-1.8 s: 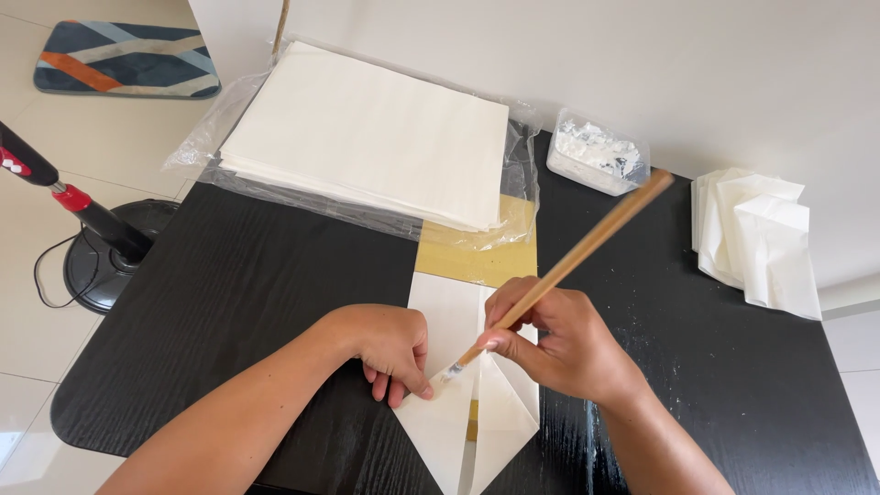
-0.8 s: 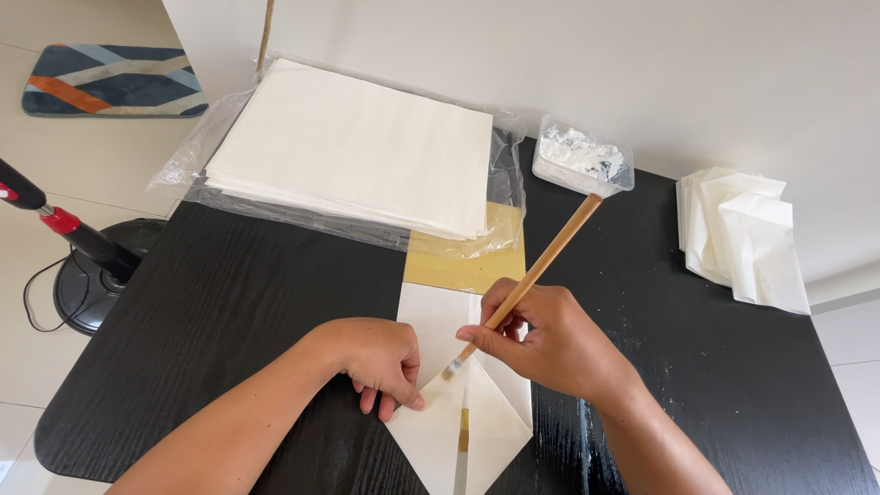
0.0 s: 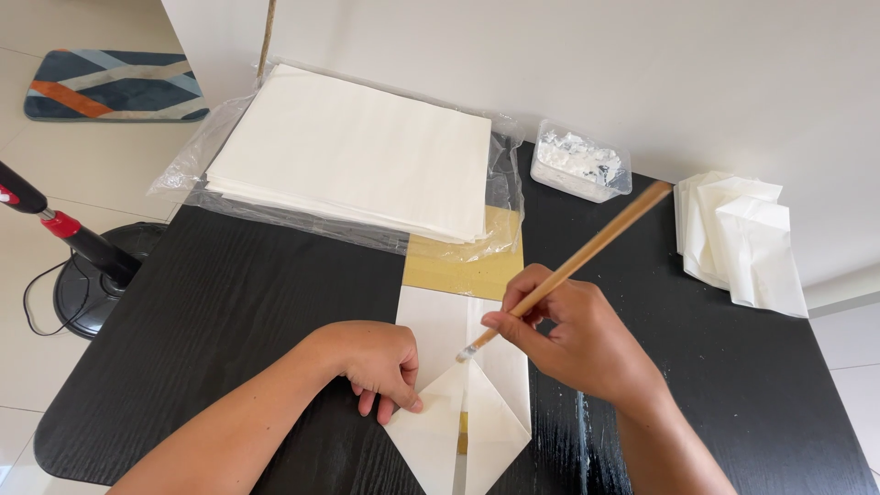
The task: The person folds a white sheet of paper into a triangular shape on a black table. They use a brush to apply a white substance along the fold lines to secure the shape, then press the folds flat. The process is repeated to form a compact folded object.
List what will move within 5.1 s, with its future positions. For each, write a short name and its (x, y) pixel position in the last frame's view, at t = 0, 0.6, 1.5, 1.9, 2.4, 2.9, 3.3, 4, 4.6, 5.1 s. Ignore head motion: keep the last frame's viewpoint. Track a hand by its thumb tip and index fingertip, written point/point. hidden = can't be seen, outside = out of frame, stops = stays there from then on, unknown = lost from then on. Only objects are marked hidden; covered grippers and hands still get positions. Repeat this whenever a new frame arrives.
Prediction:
wooden-handled glue brush: (564, 272) (527, 294) (574, 265) (596, 259) (576, 276) (551, 295) (543, 294) (669, 208) (635, 200) (636, 207)
folded white paper sheet: (461, 395) (462, 395) (460, 396) (461, 396) (462, 396) (460, 398) (462, 397) (464, 379) (466, 378) (462, 403)
right hand: (488, 324)/(504, 328) (470, 342)/(487, 348) (505, 326)/(520, 325) (513, 315)/(529, 317) (509, 340)/(527, 342) (504, 357)/(527, 350) (507, 352)/(531, 349) (650, 205)/(650, 193) (631, 193)/(629, 188) (631, 323)/(649, 311)

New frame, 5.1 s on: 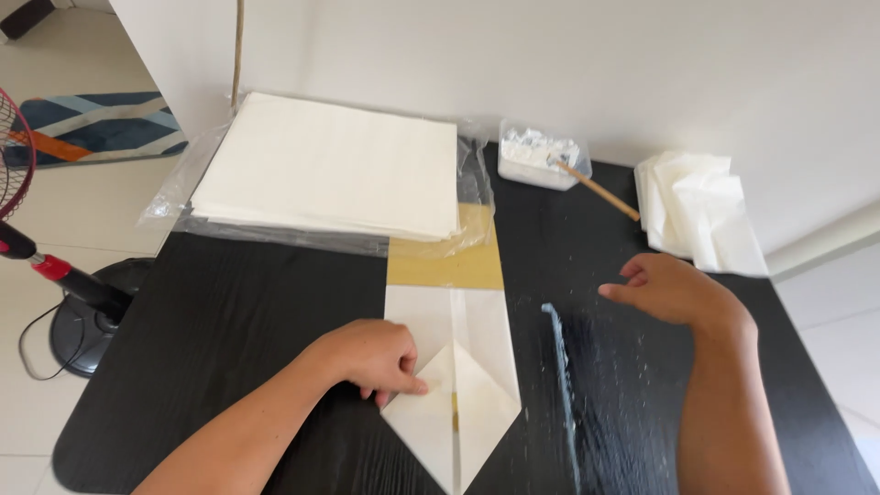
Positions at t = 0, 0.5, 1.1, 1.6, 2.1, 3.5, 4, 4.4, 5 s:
left hand: (422, 390)/(393, 392) (424, 385)/(422, 372) (419, 403)/(424, 394) (427, 432)/(440, 404) outside/(453, 416) (455, 466)/(459, 422) (446, 455)/(429, 466) (442, 482)/(449, 469) outside
right hand: (598, 291)/(616, 280) (481, 405)/(479, 365) (478, 405)/(472, 390) (502, 422)/(462, 406) (487, 469)/(451, 435) (469, 464)/(463, 429) (469, 464)/(459, 425) (475, 479)/(463, 464) outside

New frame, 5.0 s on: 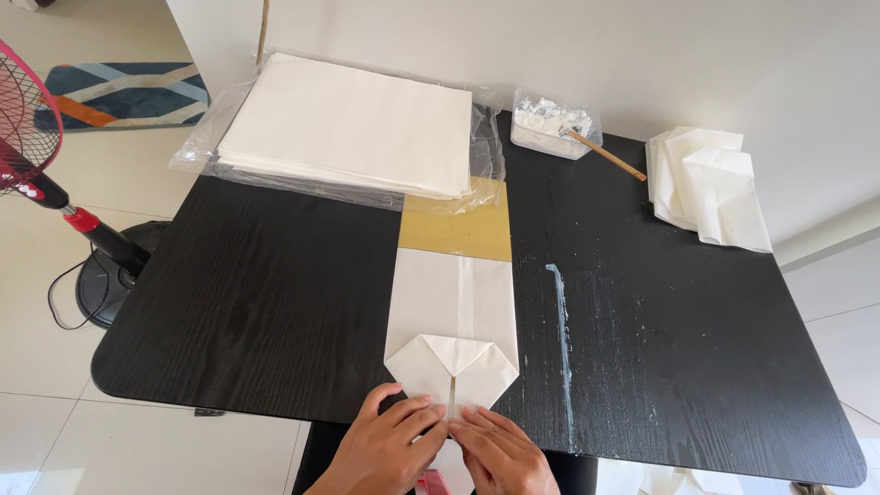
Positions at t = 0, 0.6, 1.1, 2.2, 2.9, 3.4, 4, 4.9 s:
left hand: (443, 443)/(444, 426) (449, 453)/(442, 435) (437, 415)/(448, 368) (451, 370)/(441, 318) (415, 399)/(433, 368) (412, 413)/(438, 383) (432, 389)/(433, 358) (466, 368)/(430, 340)
right hand: (459, 440)/(452, 426) (450, 447)/(458, 427) (470, 410)/(467, 400) (472, 380)/(480, 363) (482, 408)/(480, 386) (485, 414)/(484, 402) (477, 400)/(490, 361) (591, 212)/(621, 216)

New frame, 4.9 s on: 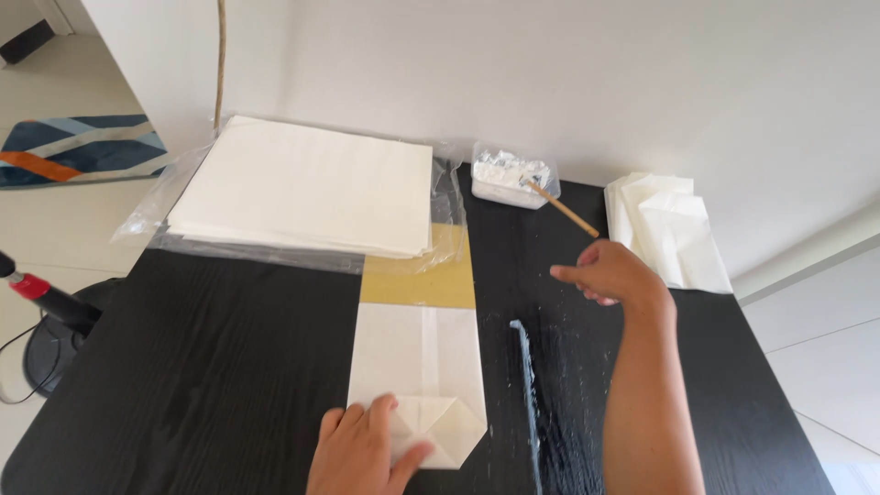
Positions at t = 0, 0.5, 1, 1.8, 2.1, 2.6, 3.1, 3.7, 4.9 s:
wooden-handled glue brush: (564, 209) (583, 184) (604, 179) (599, 178) (620, 177) (614, 278) (568, 417) (569, 412) (537, 405)
right hand: (550, 270)/(580, 272) (586, 187)/(578, 183) (609, 175)/(599, 176) (605, 179)/(596, 175) (654, 155)/(633, 171) (595, 268)/(590, 269) (558, 408)/(555, 401) (550, 406)/(550, 402) (512, 404)/(516, 395)

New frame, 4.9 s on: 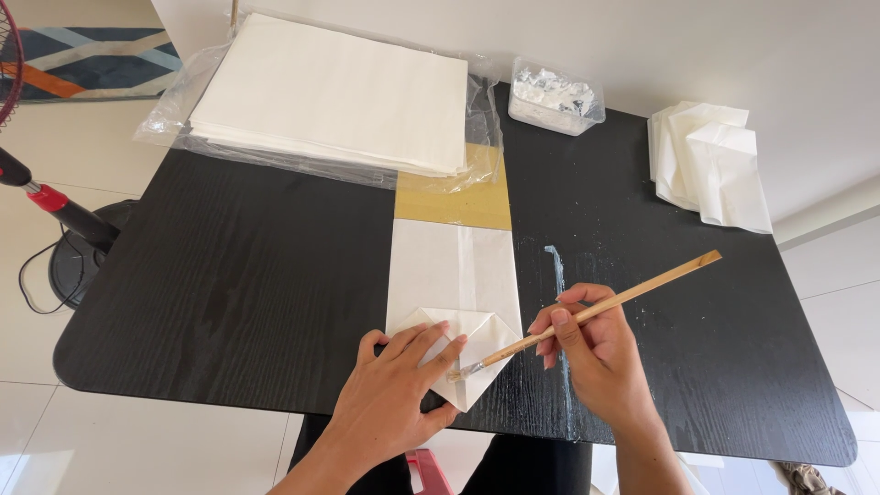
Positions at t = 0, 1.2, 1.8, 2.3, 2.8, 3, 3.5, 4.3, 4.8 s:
wooden-handled glue brush: (586, 315) (622, 335) (648, 328) (656, 336) (629, 354) (641, 366) (578, 338) (612, 361) (669, 372)
left hand: (457, 410)/(463, 342) (453, 406)/(460, 371) (455, 382)/(480, 376) (452, 401)/(438, 354) (442, 407)/(439, 346) (436, 393)/(435, 326) (441, 393)/(422, 308) (441, 390)/(424, 309) (451, 400)/(456, 313)
right hand: (560, 314)/(562, 306) (602, 329)/(600, 329) (629, 319)/(629, 312) (640, 327)/(638, 321) (600, 353)/(608, 340) (585, 365)/(597, 362) (533, 343)/(544, 343) (561, 370)/(566, 367) (597, 368)/(609, 370)

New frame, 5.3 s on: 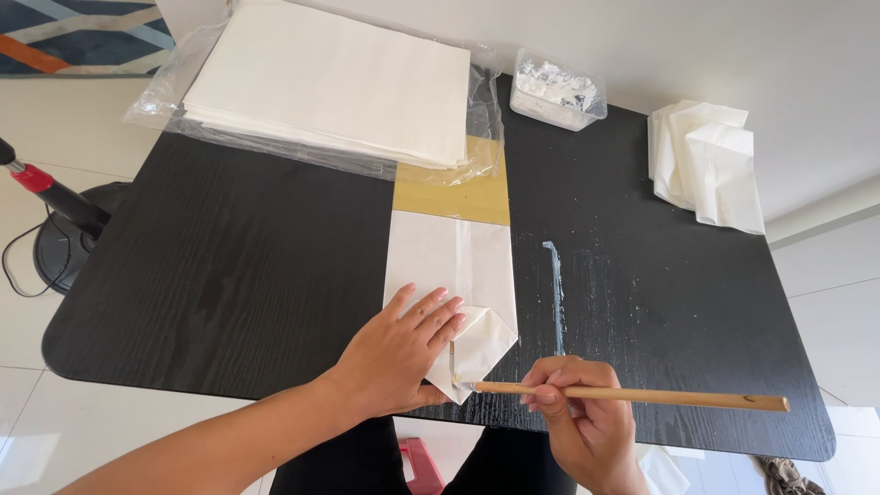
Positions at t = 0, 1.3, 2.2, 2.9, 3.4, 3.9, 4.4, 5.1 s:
wooden-handled glue brush: (623, 395) (620, 407) (614, 339) (635, 326) (631, 424) (664, 416) (629, 391) (625, 380)
left hand: (459, 399)/(461, 316) (449, 397)/(461, 316) (450, 398)/(461, 316) (448, 397)/(461, 316) (447, 399)/(459, 317) (448, 401)/(460, 317) (452, 416)/(461, 316) (454, 416)/(461, 315)
right hand: (546, 388)/(555, 385) (548, 391)/(549, 383) (595, 332)/(591, 339) (596, 320)/(592, 326) (559, 402)/(563, 392) (582, 394)/(587, 383) (579, 392)/(574, 383) (576, 378)/(571, 373)

